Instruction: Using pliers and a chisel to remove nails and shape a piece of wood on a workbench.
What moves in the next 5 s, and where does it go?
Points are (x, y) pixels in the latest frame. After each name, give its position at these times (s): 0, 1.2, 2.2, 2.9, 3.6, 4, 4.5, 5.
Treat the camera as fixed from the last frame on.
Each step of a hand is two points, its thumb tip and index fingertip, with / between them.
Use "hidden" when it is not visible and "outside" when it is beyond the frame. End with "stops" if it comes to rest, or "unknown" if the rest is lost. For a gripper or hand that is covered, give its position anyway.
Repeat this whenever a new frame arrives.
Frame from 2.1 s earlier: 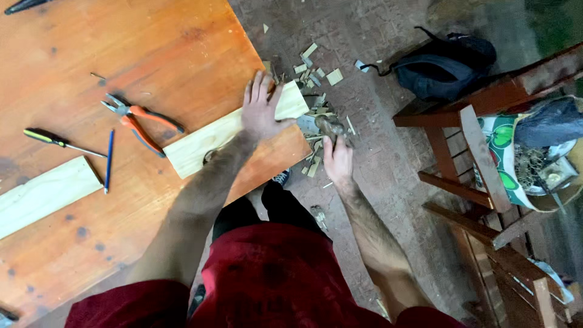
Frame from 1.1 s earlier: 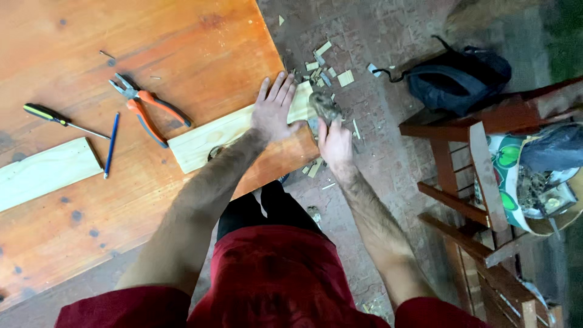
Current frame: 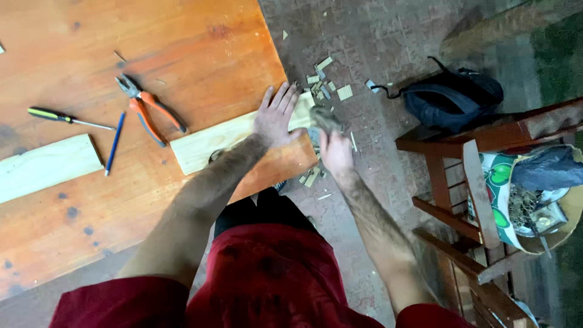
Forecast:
pale wooden board with a dark knot: (243, 133) (230, 118) outside outside outside outside outside outside
hammer with yellow handle: (330, 130) (301, 113) (195, 112) stops
orange-handled pliers: (146, 103) (146, 103) (149, 111) (34, 145) outside (3, 192) outside outside
left hand: (305, 132)/(298, 92) (255, 125)/(251, 98) outside outside outside outside outside outside
right hand: (320, 130)/(330, 143) (297, 104)/(309, 112) (154, 139)/(169, 112) (65, 172)/(36, 146) (19, 195)/outside (22, 207)/outside (16, 205)/outside (12, 208)/outside

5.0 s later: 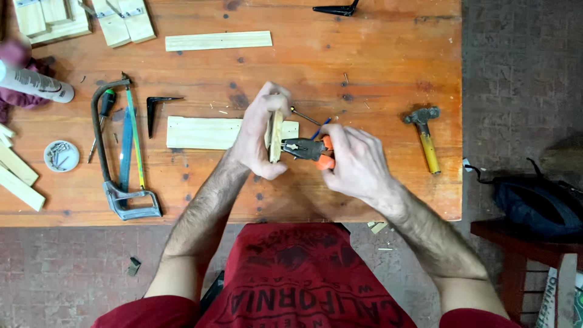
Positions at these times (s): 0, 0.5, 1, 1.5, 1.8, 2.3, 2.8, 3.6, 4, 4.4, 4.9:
pale wooden board with a dark knot: (275, 138) (278, 144) (282, 160) (279, 168) (278, 160) (275, 146) (267, 154) (270, 159) (272, 150) (272, 158) (283, 170)
orange-handled pliers: (324, 152) (328, 154) (329, 157) (321, 160) (320, 156) (315, 155) (311, 161) (309, 158) (311, 153) (313, 157) (313, 170)
left hand: (286, 176)/(288, 117) (304, 182)/(294, 124) (293, 181)/(295, 150) (285, 193)/(291, 162) (295, 192)/(292, 151) (300, 167)/(279, 133) (294, 184)/(276, 143) (284, 181)/(281, 148) (297, 174)/(281, 136) (295, 179)/(281, 146) (302, 193)/(287, 159)
right hand: (328, 161)/(322, 135) (338, 167)/(333, 139) (329, 155)/(336, 138) (323, 160)/(333, 143) (325, 157)/(338, 139) (330, 166)/(331, 139) (322, 163)/(328, 141) (330, 152)/(330, 135) (334, 160)/(328, 132) (330, 155)/(329, 133) (340, 156)/(341, 131)

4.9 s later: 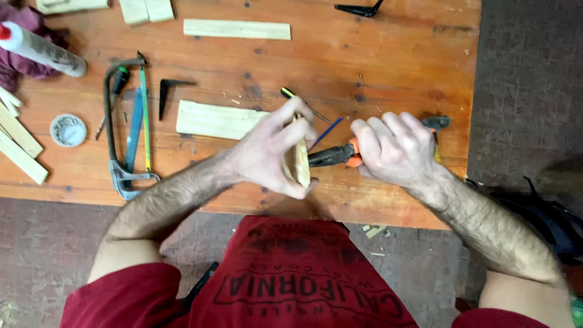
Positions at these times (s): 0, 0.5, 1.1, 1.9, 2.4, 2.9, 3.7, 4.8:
pale wooden board with a dark knot: (301, 159) (305, 145) (300, 154) (281, 123) (288, 133) (289, 141) (294, 143) (286, 158)
orange-handled pliers: (353, 153) (364, 145) (356, 158) (400, 138) (348, 144) (343, 147) (351, 149) (340, 189)
left hand: (316, 184)/(307, 147) (324, 175)/(309, 134) (305, 177)/(306, 145) (304, 146)/(295, 108) (313, 167)/(298, 119) (313, 180)/(296, 126) (310, 159)/(303, 124) (294, 187)/(299, 152)
right hand: (357, 151)/(359, 127) (368, 138)/(369, 121) (360, 171)/(362, 149) (403, 150)/(406, 123) (354, 159)/(349, 124) (347, 155)/(345, 130) (357, 158)/(359, 142) (347, 210)/(341, 203)

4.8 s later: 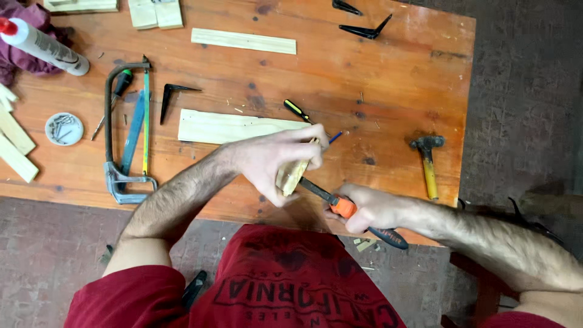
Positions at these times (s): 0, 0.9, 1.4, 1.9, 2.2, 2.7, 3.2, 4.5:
pale wooden board with a dark knot: (292, 173) (293, 165) (287, 143) (289, 152) (289, 156) (296, 162) (303, 162) (293, 163)
orange-handled pliers: (342, 206) (357, 130) (347, 152) (344, 164) (346, 153) (354, 174) (364, 170) (319, 132)
left hand: (298, 202)/(306, 168) (313, 159)/(299, 119) (314, 169)/(300, 122) (315, 180)/(303, 135) (311, 171)/(298, 134) (314, 181)/(307, 145) (321, 184)/(315, 146) (256, 94)/(289, 80)
right hand: (348, 227)/(342, 220) (371, 110)/(372, 106) (352, 170)/(348, 142) (350, 176)/(349, 156) (348, 157)/(360, 143) (363, 187)/(362, 180) (370, 181)/(371, 164) (319, 153)/(326, 122)

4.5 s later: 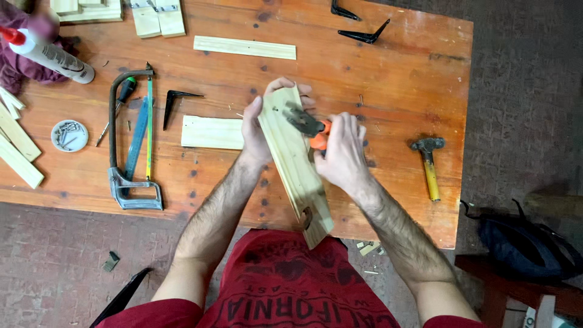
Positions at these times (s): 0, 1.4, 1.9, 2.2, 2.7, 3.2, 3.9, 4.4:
pale wooden board with a dark knot: (295, 164) (298, 169) (301, 172) (290, 156) (292, 143) (288, 135) (281, 130) (279, 132)
orange-handled pliers: (321, 134) (329, 134) (337, 131) (338, 139) (314, 162) (326, 166) (317, 175) (314, 174)
left hand: (259, 97)/(291, 83) (283, 120)/(312, 97) (278, 116)/(317, 103) (287, 124)/(316, 87) (277, 136)/(296, 79) (284, 153)/(308, 88) (275, 143)/(296, 111) (267, 126)/(288, 111)
right hand: (321, 155)/(327, 124) (341, 144)/(340, 120) (347, 138)/(346, 116) (342, 153)/(345, 128) (313, 183)/(316, 154) (328, 185)/(333, 165) (321, 196)/(322, 181) (320, 192)/(317, 179)

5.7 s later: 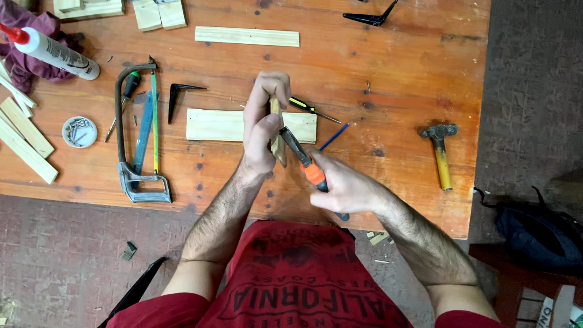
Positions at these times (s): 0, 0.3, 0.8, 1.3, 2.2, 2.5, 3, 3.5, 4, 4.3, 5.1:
pale wooden board with a dark knot: (277, 132) (282, 131) (279, 130) (270, 127) (276, 134) (262, 127) (274, 128) (273, 130) (271, 131) (278, 133) (291, 141)
orange-handled pliers: (312, 169) (307, 174) (300, 167) (302, 166) (300, 164) (304, 144) (299, 156) (306, 151) (318, 142) (316, 146) (315, 176)
left hand: (276, 118)/(283, 107) (265, 122)/(272, 108) (246, 122)/(254, 118) (240, 130)/(251, 122) (243, 125)/(247, 122) (246, 110)/(241, 110) (247, 117)/(251, 112) (247, 121)/(253, 119) (251, 116)/(248, 119) (256, 113)/(258, 114) (280, 158)/(286, 148)
right hand: (322, 192)/(309, 174) (310, 190)/(304, 173) (300, 180)/(303, 160) (299, 176)/(308, 154) (297, 173)/(304, 155) (306, 153)/(312, 129) (297, 167)/(300, 143) (305, 158)/(308, 139) (323, 143)/(328, 129) (318, 157)/(318, 131) (306, 181)/(311, 166)

